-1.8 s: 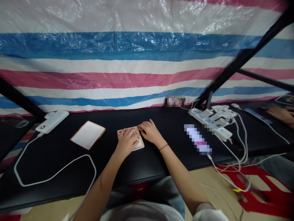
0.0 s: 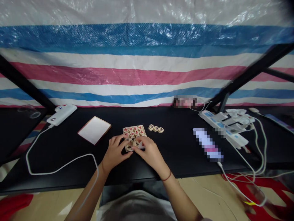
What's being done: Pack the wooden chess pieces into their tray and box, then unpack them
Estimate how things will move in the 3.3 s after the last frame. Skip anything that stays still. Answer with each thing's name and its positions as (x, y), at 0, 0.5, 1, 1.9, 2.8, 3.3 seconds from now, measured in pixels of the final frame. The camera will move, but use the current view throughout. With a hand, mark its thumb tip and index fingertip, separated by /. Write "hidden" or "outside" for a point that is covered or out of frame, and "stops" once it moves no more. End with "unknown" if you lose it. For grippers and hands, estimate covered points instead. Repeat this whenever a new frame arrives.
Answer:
round wooden chess piece: (136, 143) (129, 147) (129, 147) (130, 148) hidden hidden
round wooden chess piece: (151, 127) (151, 127) (150, 129) (147, 131) (146, 132) (144, 134)
left hand: (130, 150)/(129, 144) (129, 150)/(129, 145) (129, 142)/(131, 137) (128, 140)/(127, 139) (137, 148)/(138, 147) (137, 149)/(137, 149)
right hand: (134, 147)/(135, 143) (135, 143)/(133, 143) (149, 128)/(146, 126) (147, 131)/(147, 129) (145, 132)/(145, 130) (144, 135)/(144, 132)

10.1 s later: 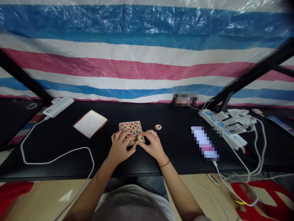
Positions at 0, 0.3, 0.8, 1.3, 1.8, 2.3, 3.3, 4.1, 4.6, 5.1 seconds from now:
round wooden chess piece: (141, 139) (136, 139) (134, 138) stops
round wooden chess piece: (158, 127) (158, 127) (158, 127) (145, 125) (144, 126) (150, 124) (148, 126) (144, 135) (140, 138) (139, 136)
round wooden chess piece: hidden hidden hidden hidden (138, 128) (139, 139) (139, 140) hidden hidden hidden
left hand: (133, 143)/(133, 142) (133, 143)/(134, 138) (133, 144)/(136, 137) (138, 131)/(139, 121) (137, 130)/(138, 125) (141, 142)/(141, 141) (139, 137)/(139, 139) (135, 141)/(138, 131) (134, 144)/(137, 129) (104, 123)/(107, 120)
right hand: (137, 142)/(139, 135) (137, 142)/(136, 140) (156, 128)/(157, 121) (143, 126)/(143, 122) (141, 128)/(141, 123) (148, 124)/(147, 121) (146, 125)/(145, 123) (143, 138)/(141, 133) (140, 142)/(139, 141) (143, 136)/(142, 132)

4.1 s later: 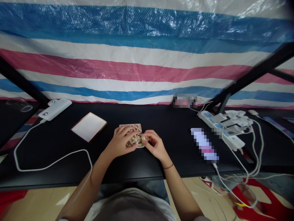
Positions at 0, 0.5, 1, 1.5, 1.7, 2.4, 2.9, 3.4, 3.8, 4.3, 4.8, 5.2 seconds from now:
chess box lid: (89, 127) (89, 127) (89, 125) (100, 113) (118, 117) (130, 131) (132, 133) (131, 127) stops
round wooden chess piece: (145, 138) (140, 140) (140, 134) stops
left hand: (136, 144)/(139, 134) (134, 147)/(137, 132) (104, 126)/(106, 123) (102, 122)/(103, 120) (101, 126)/(106, 119) (117, 121)/(119, 118) (124, 133)/(126, 124) (123, 125)/(125, 118) (114, 120)/(116, 120) (115, 120)/(117, 122) stops
right hand: (144, 141)/(142, 136) (141, 146)/(140, 145) (144, 139)/(143, 135) (146, 137)/(143, 136) (141, 134)/(144, 122) (140, 128)/(140, 120) (140, 134)/(141, 126) (139, 126)/(139, 121) (145, 120)/(145, 125) (143, 122)/(144, 126) (143, 122)/(141, 122) (144, 122)/(143, 123)

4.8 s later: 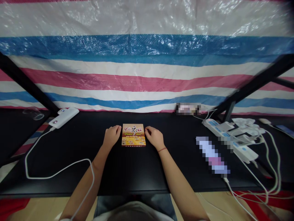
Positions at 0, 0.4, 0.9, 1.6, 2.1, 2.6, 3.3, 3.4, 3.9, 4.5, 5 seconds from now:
chess box lid: (134, 135) (134, 135) (134, 135) (134, 134) (134, 132) (119, 124) (107, 131) (108, 132) (96, 139) stops
square tray of chess pieces: hidden hidden hidden hidden (142, 140) (134, 135) (133, 135) (133, 135) (126, 136) stops
left hand: (120, 128)/(120, 131) (120, 129)/(120, 132) (120, 129)/(120, 132) (126, 132)/(127, 125) (138, 145)/(134, 125) (115, 128)/(103, 119) (118, 135)/(119, 131) (119, 135)/(120, 132) (113, 135)/(114, 132) (113, 126)/(114, 122) (110, 127)/(114, 125)
right hand: (146, 130)/(145, 131) (147, 130)/(146, 132) (147, 130)/(146, 132) (144, 128)/(143, 131) (144, 129)/(142, 123) (146, 127)/(145, 123) (145, 130)/(143, 129) (144, 130)/(142, 128) (136, 131)/(133, 128) (135, 132)/(133, 131) (135, 132)/(133, 131)

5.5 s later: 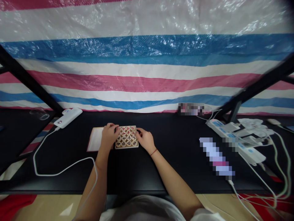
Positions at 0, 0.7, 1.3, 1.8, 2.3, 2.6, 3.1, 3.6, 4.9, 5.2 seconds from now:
round wooden chess piece: hidden (120, 126) (134, 125) (146, 125) stops
round wooden chess piece: hidden hidden hidden hidden hidden hidden (139, 127) (146, 124) stops
left hand: (118, 127)/(118, 126) (123, 127)/(122, 126) (119, 126)/(120, 125) (120, 129)/(118, 128) (119, 129)/(119, 128) (120, 128)/(120, 127) (129, 127)/(129, 127) (122, 127)/(124, 126) (133, 129)/(132, 128) (134, 130)/(132, 128)
right hand: (137, 133)/(135, 130) (137, 133)/(136, 126) (146, 125)/(146, 125) (139, 131)/(137, 129) (138, 132)/(136, 131) (138, 132)/(136, 130) (139, 130)/(137, 125) (145, 126)/(145, 125) (135, 132)/(133, 128) (136, 133)/(133, 129)

